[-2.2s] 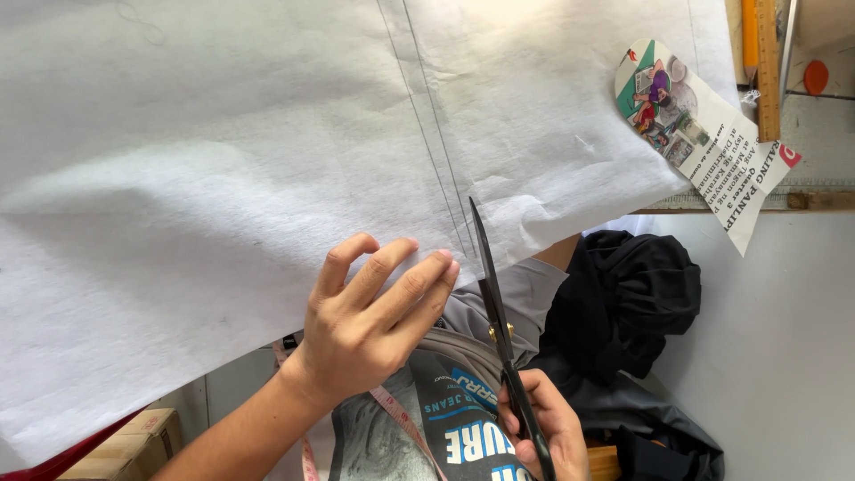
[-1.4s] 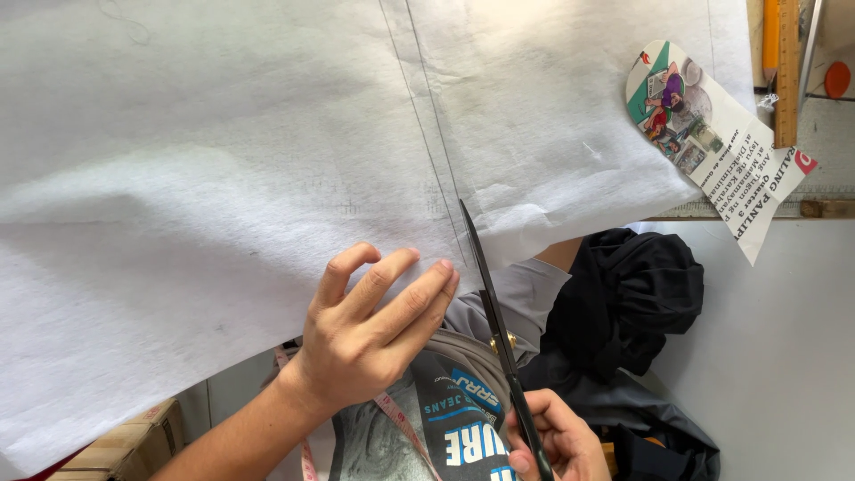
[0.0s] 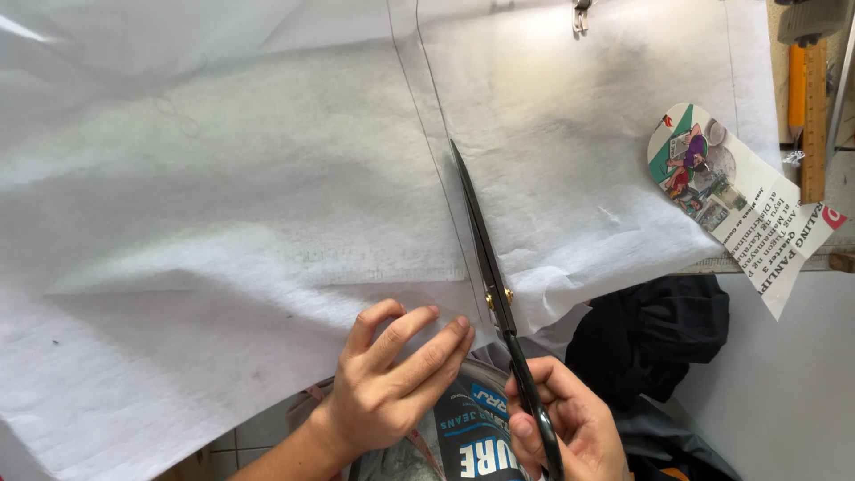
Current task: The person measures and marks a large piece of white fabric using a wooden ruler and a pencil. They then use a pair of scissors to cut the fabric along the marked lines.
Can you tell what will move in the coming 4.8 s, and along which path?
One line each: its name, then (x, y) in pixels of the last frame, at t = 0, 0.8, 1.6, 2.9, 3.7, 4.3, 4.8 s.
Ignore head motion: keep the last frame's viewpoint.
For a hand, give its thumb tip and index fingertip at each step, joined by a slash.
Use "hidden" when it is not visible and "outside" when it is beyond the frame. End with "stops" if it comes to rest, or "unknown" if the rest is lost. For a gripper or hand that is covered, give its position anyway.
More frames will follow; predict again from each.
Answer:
black tailor scissors: (498, 297) (492, 276) (497, 296) (495, 260) (493, 257) (520, 361) (476, 242)
large white fabric sheet: (374, 187) (357, 149) (307, 30) (307, 30) (307, 30) (307, 30) (362, 86)
curved printed paper template: (739, 203) (739, 203) (739, 203) (739, 203) (739, 203) (625, 19) hidden
left hand: (463, 333)/(465, 337) (450, 366)/(460, 357) (414, 106)/outside (409, 142)/outside unknown
right hand: (510, 416)/(507, 397) (510, 391)/(507, 373) (502, 406)/(504, 393) (508, 371)/(511, 361) (513, 369)/(515, 356) (500, 350)/(503, 345) (499, 348)/(498, 345)

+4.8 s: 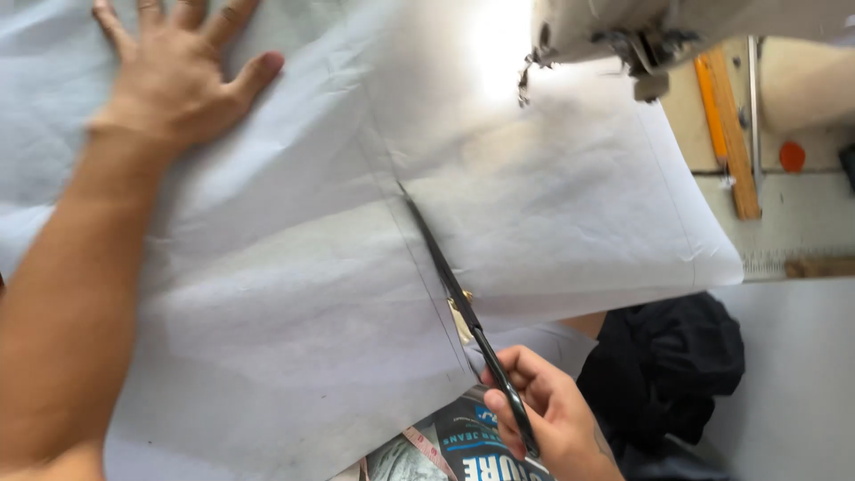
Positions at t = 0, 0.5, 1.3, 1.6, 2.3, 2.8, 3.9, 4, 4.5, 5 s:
black tailor scissors: (461, 301) (468, 310) (461, 304) (459, 300) (440, 265) (415, 202) (343, 45) (337, 37) (367, 99) (403, 177)
large white fabric sheet: (361, 187) (360, 180) (360, 168) stops
right hand: (487, 390)/(488, 388) (488, 398)/(489, 399) (477, 401)/(477, 398) (472, 397)/(472, 391) (453, 360)/(454, 358) (428, 291)/(434, 295) (360, 117)/(382, 139) (356, 108)/(379, 132) (395, 171)/(408, 186) (443, 246)/(442, 265)

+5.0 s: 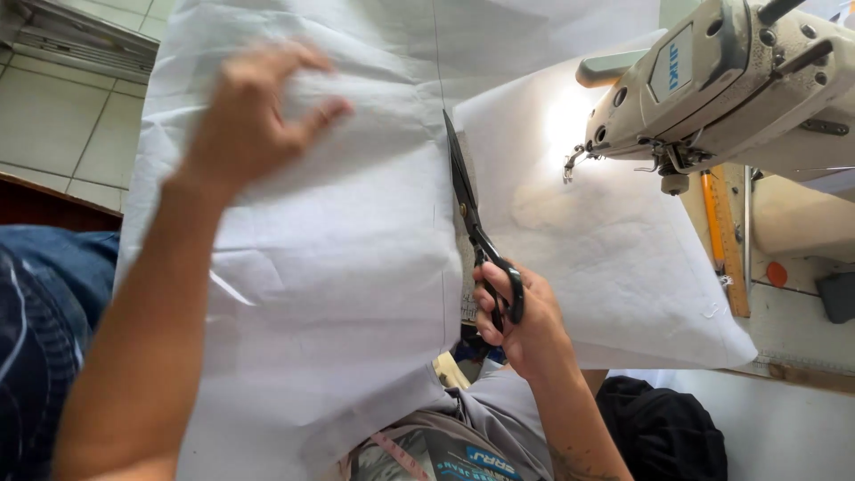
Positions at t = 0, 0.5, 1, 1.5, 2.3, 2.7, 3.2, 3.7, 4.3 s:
black tailor scissors: (469, 210) (583, 256) (574, 279) (600, 298) (580, 302) (687, 372) (498, 258) (497, 239) (575, 281)
large white fabric sheet: (407, 180) (410, 181) (411, 194) (418, 194) (391, 185) (393, 217) (410, 230) (420, 230) (395, 265)
left hand: (357, 133)/(345, 95) (324, 119)/(292, 62) (334, 203)/(301, 137) (336, 255)/(296, 188) (294, 95)/(256, 39) (328, 199)/(288, 137) (399, 271)/(351, 204) (402, 240)/(391, 176) (408, 214)/(381, 143)
right hand: (488, 270)/(481, 288) (562, 354)/(591, 332) (572, 362)/(602, 326) (597, 386)/(625, 343) (590, 383)/(618, 336) (670, 437)/(645, 411) (504, 386)/(509, 302) (488, 332)/(515, 301) (555, 359)/(590, 335)

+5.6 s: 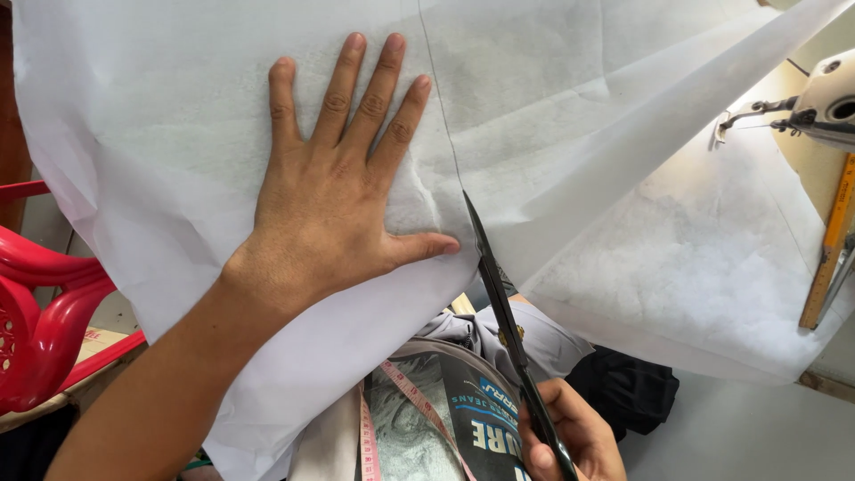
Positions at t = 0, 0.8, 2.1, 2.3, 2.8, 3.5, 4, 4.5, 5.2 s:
black tailor scissors: (509, 333) (486, 301) (464, 222) (473, 282) (469, 260) (470, 262) (456, 258) (451, 227) (445, 167)
large white fabric sheet: (441, 174) (438, 163) (437, 133) (427, 109) (413, 144) (405, 153) (396, 114) stops
left hand: (458, 249)/(429, 76) (453, 259)/(421, 71) (450, 279)/(427, 104) (454, 312)/(436, 168) (408, 106)/outside (415, 134)/outside (421, 187)/outside (422, 189)/outside (419, 189)/outside
right hand: (531, 446)/(523, 424) (498, 412)/(495, 394) (477, 327)/(473, 326) (486, 391)/(484, 373) (481, 363)/(471, 361) (474, 378)/(470, 369) (455, 372)/(457, 363) (454, 337)/(456, 340) (454, 275)/(451, 279)

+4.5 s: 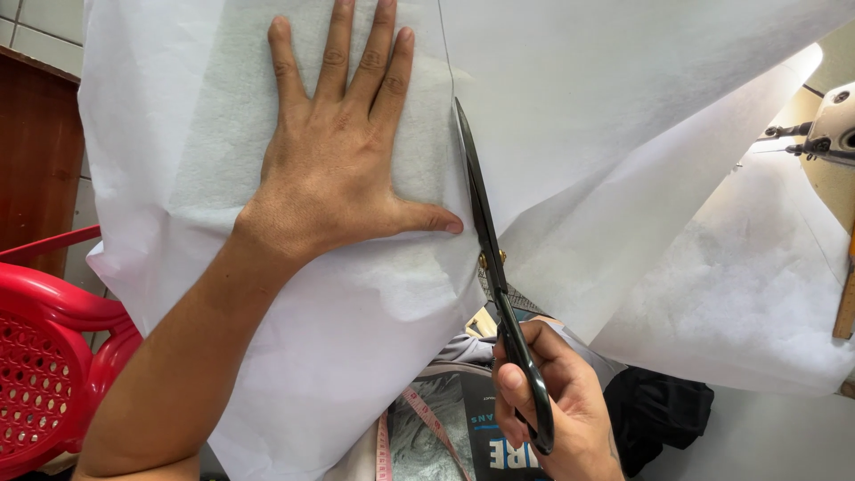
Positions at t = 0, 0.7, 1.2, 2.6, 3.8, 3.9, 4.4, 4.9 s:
black tailor scissors: (492, 261) (485, 208) (478, 184) (466, 65) (611, 197) (635, 227) (669, 259) (485, 357)
large white fabric sheet: (441, 180) (441, 180) (441, 180) (441, 180) (492, 147) (488, 163) (475, 191) (450, 181)
left hand: (465, 230)/(408, 27) (462, 230)/(424, 34) (463, 231)/(425, 32) (456, 230)/(430, 38) (480, 162)/(451, 52) (503, 193)/(470, 91) (413, 211)/(401, 82) (430, 278)/(410, 120)
right hand: (505, 366)/(503, 367) (502, 309)/(496, 310) (500, 279)/(486, 287) (477, 162)/(482, 188) (593, 304)/(593, 278) (618, 330)/(619, 307) (631, 370)/(636, 350) (508, 472)/(512, 457)

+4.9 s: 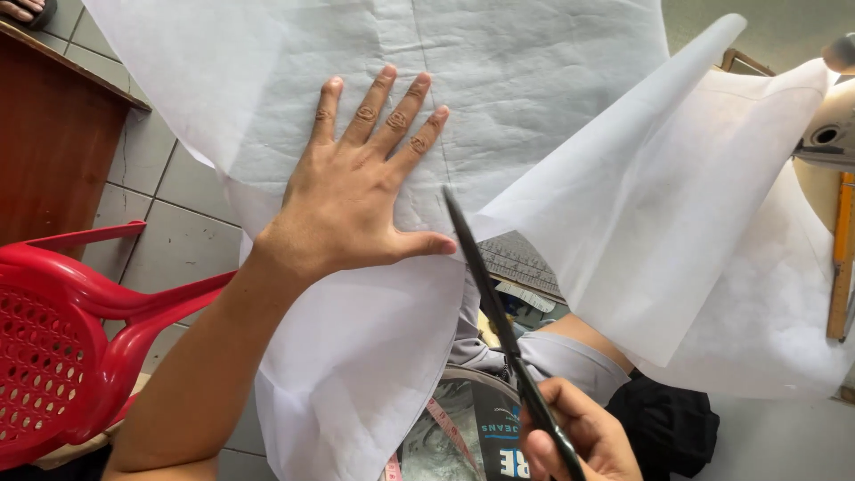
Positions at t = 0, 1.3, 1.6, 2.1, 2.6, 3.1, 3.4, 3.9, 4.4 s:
black tailor scissors: (504, 330) (477, 304) (474, 276) (465, 220) (457, 163) (446, 86) (438, 32) (476, 207) (470, 202)
large white fabric sheet: (481, 160) (473, 127) (473, 127) (473, 127) (473, 127) (473, 127) (473, 127) (449, 134) (462, 126)
left hand: (459, 247)/(449, 107) (450, 211)/(430, 90) (449, 211)/(430, 92) (448, 212)/(427, 92) (450, 212)/(431, 89) (450, 208)/(430, 89) (451, 212)/(429, 90) (466, 333)/(467, 246) (409, 22)/outside
right hand: (528, 433)/(529, 426) (483, 407)/(491, 405) (480, 373)/(484, 379) (480, 313)/(485, 326) (471, 250)/(473, 271) (460, 169)/(463, 191) (451, 113)/(468, 150) (494, 285)/(482, 300) (480, 284)/(479, 304)

